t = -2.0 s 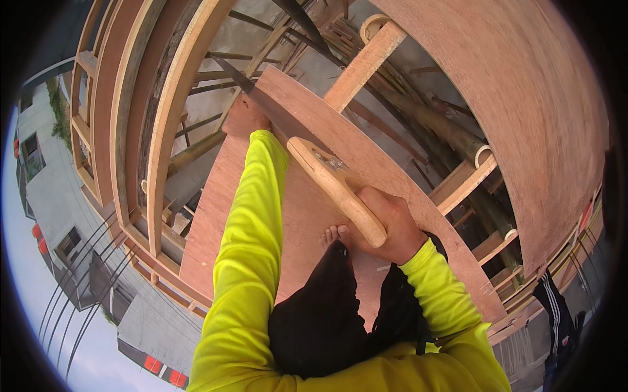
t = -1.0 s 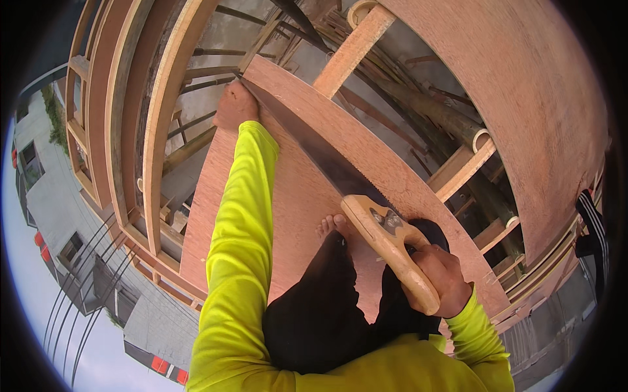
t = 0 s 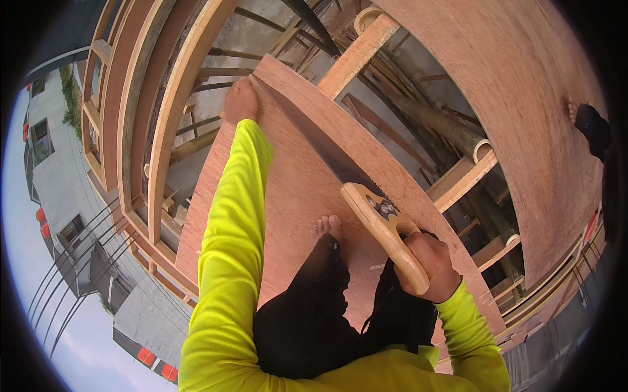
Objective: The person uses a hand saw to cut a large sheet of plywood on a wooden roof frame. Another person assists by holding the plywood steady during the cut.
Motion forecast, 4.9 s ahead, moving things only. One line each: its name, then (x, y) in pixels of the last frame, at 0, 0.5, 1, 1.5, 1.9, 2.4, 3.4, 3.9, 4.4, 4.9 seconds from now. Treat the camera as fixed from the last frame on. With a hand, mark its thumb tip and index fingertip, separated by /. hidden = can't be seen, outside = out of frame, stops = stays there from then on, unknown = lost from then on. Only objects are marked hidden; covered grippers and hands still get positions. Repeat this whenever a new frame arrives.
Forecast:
hand saw with wooden handle: (348, 176) (327, 143) (312, 127) (317, 141) (314, 129) (368, 194) (388, 193) (350, 163) (363, 176) (399, 212)
left hand: (240, 79)/(242, 80) (242, 79)/(243, 80) (244, 79)/(248, 80) (241, 77)/(244, 77) (247, 73)/(249, 71) (251, 74)/(253, 72) (239, 74)/(241, 73) (235, 78)/(238, 80) stops
right hand: (392, 248)/(391, 237) (380, 227)/(380, 210) (368, 207)/(366, 184) (363, 212)/(362, 192) (368, 200)/(372, 193) (403, 271)/(407, 265) (420, 248)/(420, 239) (396, 229)/(397, 216) (408, 247)/(412, 240) (426, 263)/(427, 257)

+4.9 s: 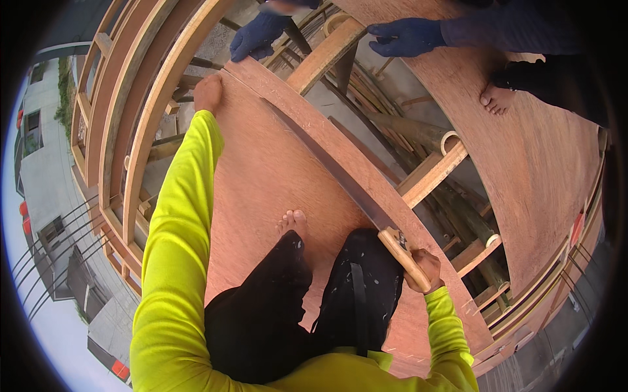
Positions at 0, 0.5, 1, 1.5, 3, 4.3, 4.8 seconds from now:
hand saw with wooden handle: (368, 207) (364, 192) (349, 183) (372, 250) (333, 239) (341, 259) (331, 252)
left hand: (217, 75)/(218, 77) (220, 70)/(220, 71) (218, 77)/(220, 81) (240, 67)/(225, 73) (234, 106)/(210, 98) (352, 370)/(327, 352) (333, 372)/(316, 357)
right hand: (398, 261)/(399, 254) (391, 251)/(393, 244) (388, 251)/(393, 245) (399, 352)/(406, 343) (373, 356)/(385, 348) (376, 354)/(385, 331) (379, 343)/(389, 334)

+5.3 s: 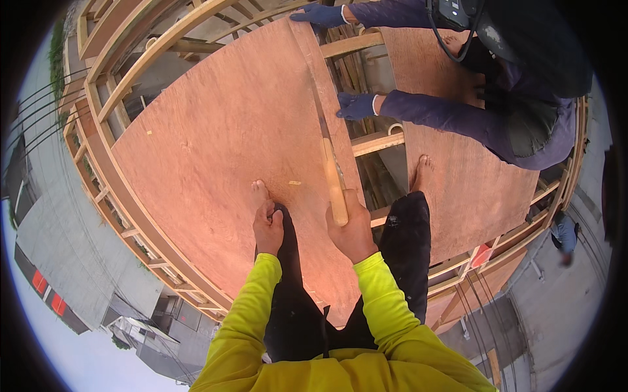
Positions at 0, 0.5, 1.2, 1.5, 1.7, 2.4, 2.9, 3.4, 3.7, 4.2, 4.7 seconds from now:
hand saw with wooden handle: (326, 136) (327, 161) (335, 153) (337, 146) (333, 146) (335, 169) (334, 154) (336, 153) (334, 148) (348, 184) (341, 175)
left hand: (277, 210)/(268, 198) (273, 35)/(265, 20) (290, 26)/(273, 20) (282, 26)/(266, 20) (285, 20)/(261, 17) (282, 17)/(263, 9) stops
right hand: (331, 207)/(338, 196) (333, 229)/(339, 219) (344, 214)/(349, 205) (344, 210)/(349, 201) (343, 210)/(350, 200) (343, 219)/(344, 213) (346, 206)/(349, 199) (344, 209)/(348, 201) (346, 207)/(349, 200) (355, 227)/(356, 218) (351, 232)/(353, 225)

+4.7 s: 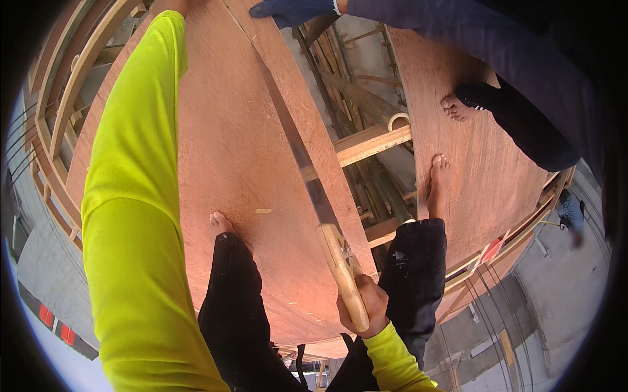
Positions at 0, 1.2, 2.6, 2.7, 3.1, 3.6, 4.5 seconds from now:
hand saw with wooden handle: (323, 209) (319, 202) (313, 203) (323, 206) (318, 199) (296, 138) (294, 120)
left hand: outside outside (244, 58)/(193, 51) (244, 62)/(193, 54) stops
right hand: (346, 297)/(349, 291) (343, 306)/(345, 300) (326, 338)/(349, 325) (331, 334)/(354, 324) (326, 312)/(341, 304) (307, 243)/(319, 229) (307, 212)/(316, 203)

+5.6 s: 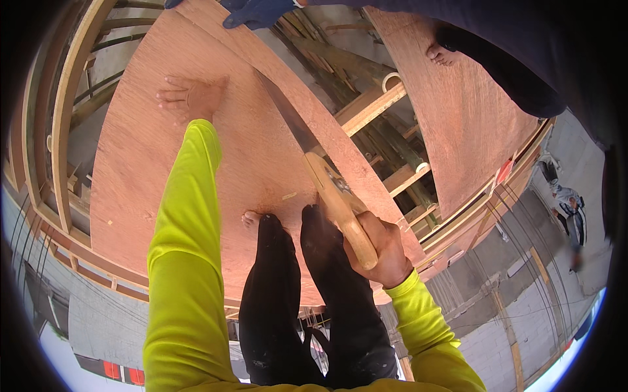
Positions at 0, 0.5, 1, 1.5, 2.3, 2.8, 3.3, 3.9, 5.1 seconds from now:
hand saw with wooden handle: (314, 157) (324, 164) (341, 189) (353, 202) (333, 183) (355, 205) (353, 210) (329, 147) (337, 164)
left hand: (228, 81)/(167, 86) (219, 76)/(160, 84) (216, 74)/(157, 82) (216, 70)/(155, 80) (211, 78)/(153, 85) (211, 73)/(151, 81) (213, 70)/(153, 79) (220, 73)/(159, 77) (261, 113)/(203, 102)
right hand: (349, 242)/(352, 225) (356, 244)/(359, 230) (370, 261)/(373, 252) (374, 269)/(377, 255) (361, 255)/(361, 242) (374, 265)/(375, 253) (372, 268)/(373, 257) (350, 206)/(354, 194) (360, 229)/(363, 216)

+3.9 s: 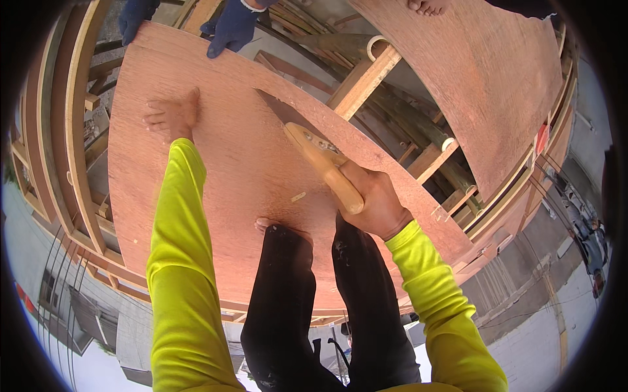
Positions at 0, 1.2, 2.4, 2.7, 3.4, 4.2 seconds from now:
hand saw with wooden handle: (304, 135) (323, 153) (336, 154) (334, 153) (337, 157) (336, 148)
left hand: (204, 89)/(152, 107) (253, 118)/(195, 120) (305, 169)/(261, 149) (305, 168)/(264, 146) (321, 182)/(278, 190) (324, 178)/(287, 206)
right hand: (342, 199)/(344, 184) (365, 225)/(364, 210) (364, 204)/(365, 194) (358, 200)/(360, 188) (369, 198)/(371, 188) (370, 192)/(369, 167)

